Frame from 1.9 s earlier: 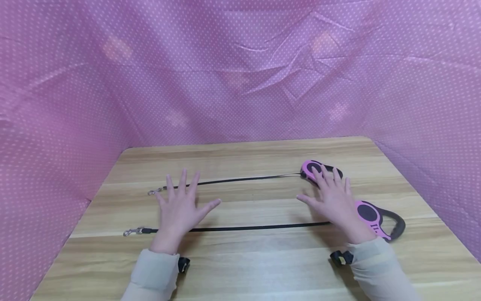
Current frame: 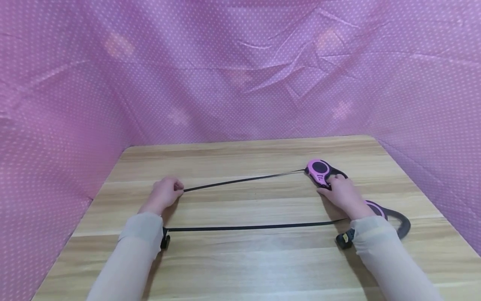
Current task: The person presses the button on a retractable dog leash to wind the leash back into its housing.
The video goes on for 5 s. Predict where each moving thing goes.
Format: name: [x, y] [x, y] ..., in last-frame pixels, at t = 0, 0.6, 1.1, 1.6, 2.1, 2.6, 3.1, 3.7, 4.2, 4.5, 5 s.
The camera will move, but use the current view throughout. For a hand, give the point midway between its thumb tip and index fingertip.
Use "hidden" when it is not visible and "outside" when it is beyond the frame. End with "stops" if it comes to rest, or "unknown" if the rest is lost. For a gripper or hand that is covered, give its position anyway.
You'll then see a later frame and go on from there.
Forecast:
left hand: [180, 189] [172, 191] [169, 179] [165, 173] [164, 173] [166, 172] [168, 174] [171, 173] [174, 173] [175, 174] [178, 173]
right hand: [318, 186] [318, 185] [321, 187] [328, 187] [328, 186] [330, 184] [325, 183] [323, 183] [319, 179] stops

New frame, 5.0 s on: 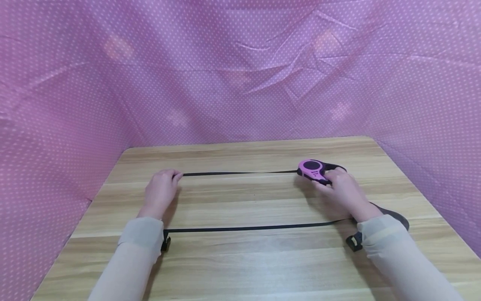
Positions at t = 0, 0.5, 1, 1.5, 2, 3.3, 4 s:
pink and black retractable leash: [313, 170] [310, 171] [308, 171] [306, 171] [305, 172] [298, 170] [296, 170]
left hand: [177, 174] [179, 175] [180, 175] [182, 175] [182, 174] [188, 174] [193, 172]
right hand: [316, 183] [314, 184] [311, 184] [310, 185] [307, 185] [301, 183] [298, 183]

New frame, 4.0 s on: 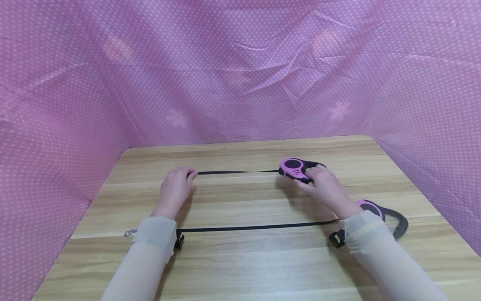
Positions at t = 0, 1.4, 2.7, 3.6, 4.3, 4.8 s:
pink and black retractable leash: [295, 169] [291, 166] [287, 169] [285, 170] [282, 171] [280, 172]
left hand: [192, 172] [200, 171] [209, 173] [215, 175] [219, 175] [223, 176]
right hand: [297, 182] [294, 181] [290, 184] [287, 185] [284, 186] [283, 187]

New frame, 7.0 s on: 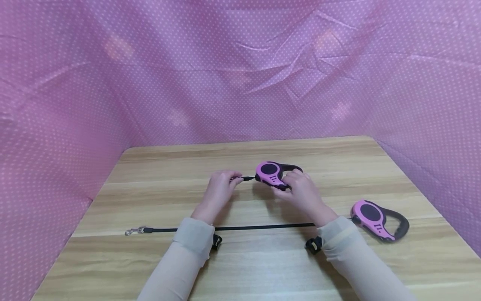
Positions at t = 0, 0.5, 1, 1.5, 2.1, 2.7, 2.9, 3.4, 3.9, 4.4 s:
pink and black retractable leash: [271, 174] [270, 175] [270, 175] [270, 175] [269, 178] [267, 183] stops
left hand: [239, 177] [241, 177] [243, 179] [240, 182] [237, 186] [237, 190] [236, 190] [233, 189] [221, 189] [208, 192]
right hand: [274, 189] [273, 190] [273, 189] [273, 190] [271, 192] [270, 197] [270, 200] [272, 192] [282, 185] [295, 186]

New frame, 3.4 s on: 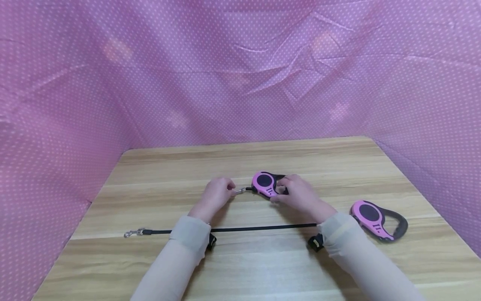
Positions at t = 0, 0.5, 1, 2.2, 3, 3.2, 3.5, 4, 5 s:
left hand: [232, 190] [221, 190] [208, 193] [180, 207] [165, 219] [162, 222] [158, 225] [152, 229] [145, 233]
right hand: [271, 193] [281, 186] [294, 186] [322, 196] [343, 208] [348, 211] [359, 215] [370, 226] [374, 241]

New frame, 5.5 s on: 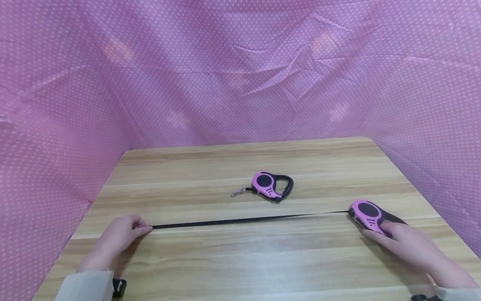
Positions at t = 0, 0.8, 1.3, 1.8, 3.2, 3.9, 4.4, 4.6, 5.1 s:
pink and black retractable leash: [370, 216] [372, 212] [372, 211] [372, 210] [362, 210] [357, 211] [355, 210] [353, 210] [350, 208]
left hand: [147, 228] [143, 217] [140, 215] [139, 213] [146, 215] [151, 216] [153, 215] [154, 215] [157, 214]
right hand: [372, 235] [379, 232] [376, 228] [380, 230] [369, 228] [363, 228] [361, 227] stops

